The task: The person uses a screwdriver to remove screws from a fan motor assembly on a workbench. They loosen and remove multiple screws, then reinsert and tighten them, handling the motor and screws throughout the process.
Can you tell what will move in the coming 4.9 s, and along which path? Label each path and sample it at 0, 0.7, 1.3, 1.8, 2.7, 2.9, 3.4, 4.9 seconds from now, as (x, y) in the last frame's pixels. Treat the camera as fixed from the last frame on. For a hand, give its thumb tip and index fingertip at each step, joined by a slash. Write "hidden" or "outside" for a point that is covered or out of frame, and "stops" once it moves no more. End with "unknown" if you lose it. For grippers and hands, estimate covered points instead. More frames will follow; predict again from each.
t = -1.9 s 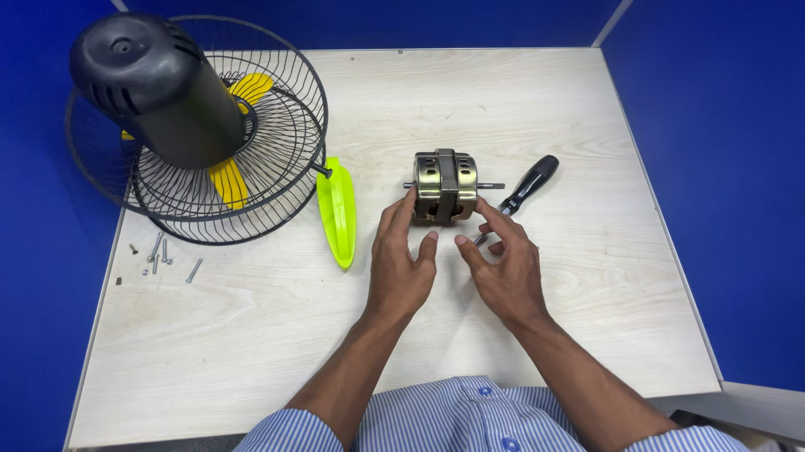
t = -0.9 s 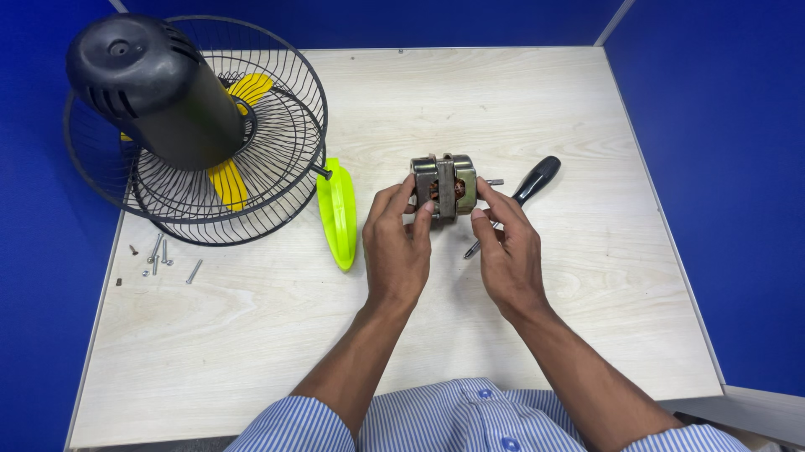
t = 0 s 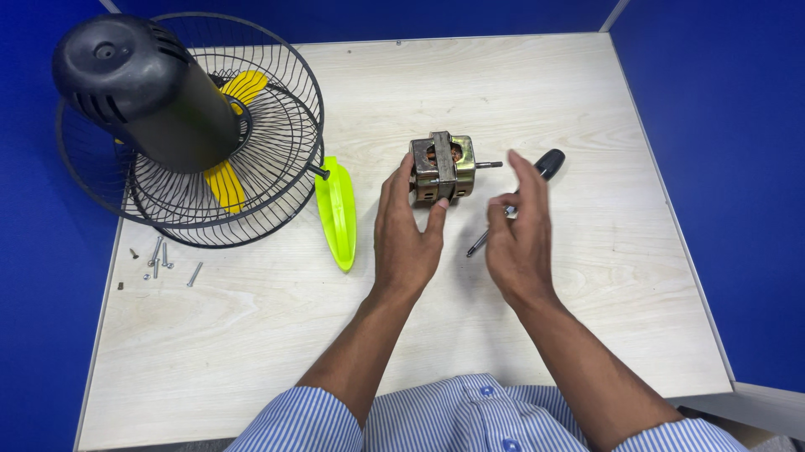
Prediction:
black-handled screwdriver: (527, 190) (519, 196) (523, 200) (542, 193) (551, 185) stops
left hand: (444, 206)/(406, 154) (451, 230)/(434, 160) (450, 225)/(431, 160) (448, 224)/(433, 159) (447, 226)/(432, 162) (437, 214)/(433, 163) (432, 200)/(435, 165) (435, 198)/(441, 164)
right hand: (497, 207)/(511, 157) (491, 223)/(504, 217) (512, 208)/(573, 194) (515, 201)/(610, 206) (523, 189)/(633, 196) (541, 180)/(635, 194) (551, 179)/(631, 194) (554, 184)/(621, 195)

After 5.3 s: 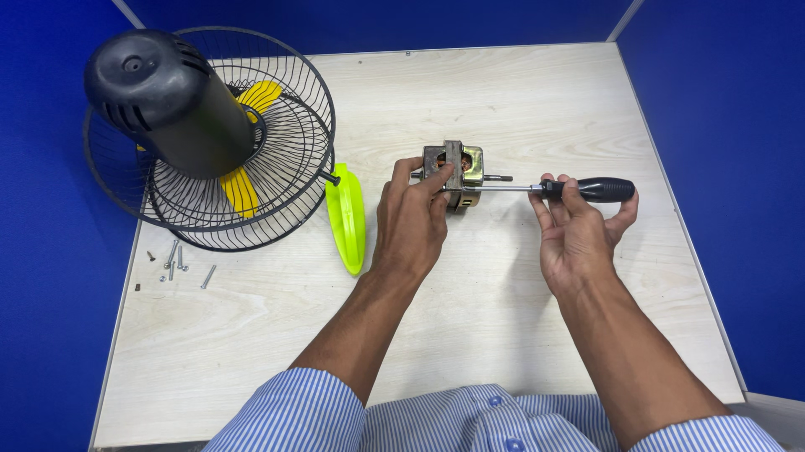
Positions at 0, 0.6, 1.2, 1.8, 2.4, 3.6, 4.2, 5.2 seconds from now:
left hand: (444, 200)/(450, 169) (441, 193)/(454, 168) (442, 190)/(450, 167) (441, 186)/(422, 156) (438, 183)/(421, 158) stops
right hand: (561, 189)/(633, 196) (561, 190)/(633, 203) (557, 193)/(626, 199) (565, 189)/(626, 193) (564, 191)/(624, 190) (590, 185)/(630, 176) (591, 190)/(634, 178) (591, 195)/(623, 189)

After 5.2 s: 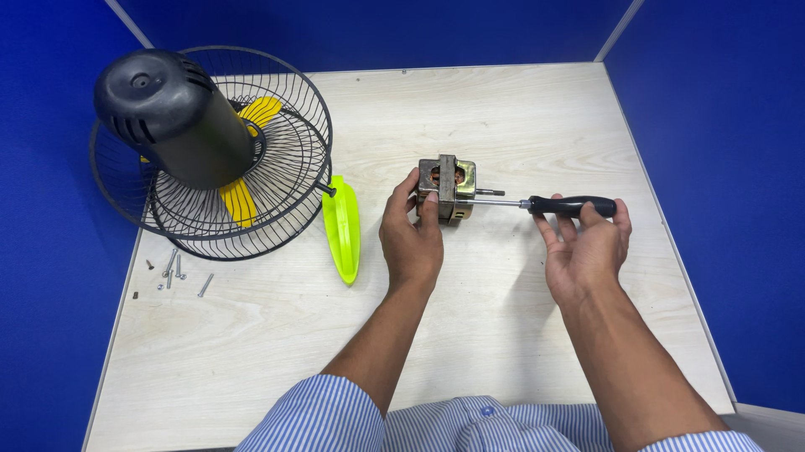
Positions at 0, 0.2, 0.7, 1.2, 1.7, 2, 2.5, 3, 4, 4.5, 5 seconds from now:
black-handled screwdriver: (543, 205) (546, 207) (546, 207) (547, 206) (545, 207) (544, 206) (543, 207) (536, 210) (534, 211) (529, 213) (536, 218)
right hand: (586, 209)/(616, 203) (586, 199)/(619, 203) (583, 198)/(620, 198) (586, 198)/(623, 200) (584, 199)/(619, 206) (592, 199)/(615, 207) (590, 200)/(617, 207) (579, 205)/(613, 212) (573, 202)/(613, 212) (570, 206)/(609, 215) (586, 222)/(617, 224)

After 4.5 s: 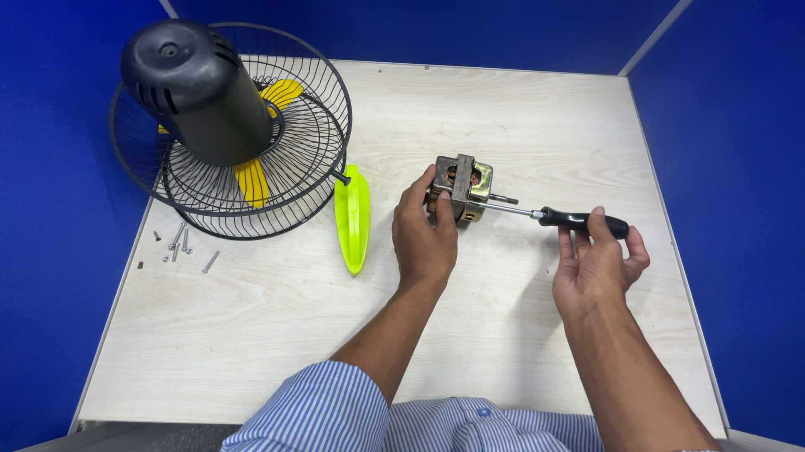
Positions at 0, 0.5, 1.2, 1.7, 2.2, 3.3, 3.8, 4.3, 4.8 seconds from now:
black-handled screwdriver: (556, 218) (560, 225) (523, 263) (512, 241) (537, 254) stops
right hand: (589, 217)/(627, 229) (603, 234)/(633, 239) (523, 234)/(550, 204) (498, 245)/(507, 207) (486, 215)/(488, 190) (472, 230)/(493, 191) (469, 236)/(497, 193) (464, 245)/(499, 192) (450, 259)/(484, 196)

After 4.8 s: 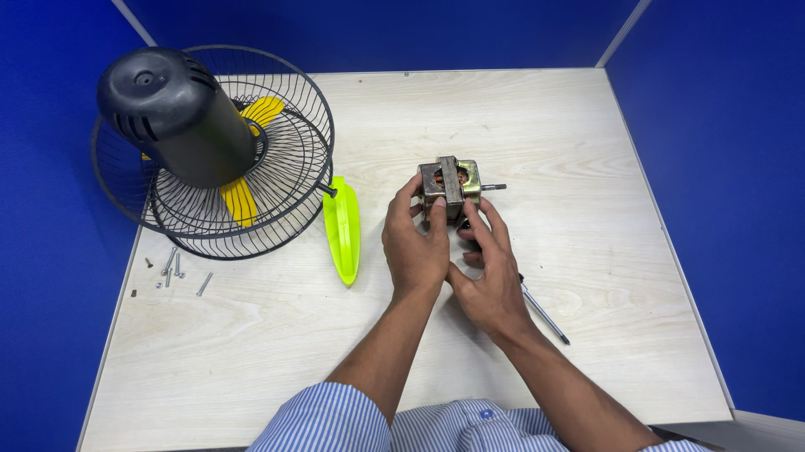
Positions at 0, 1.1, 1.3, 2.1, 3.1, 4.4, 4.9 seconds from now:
right hand: (440, 266)/(469, 201) (452, 254)/(466, 205) stops

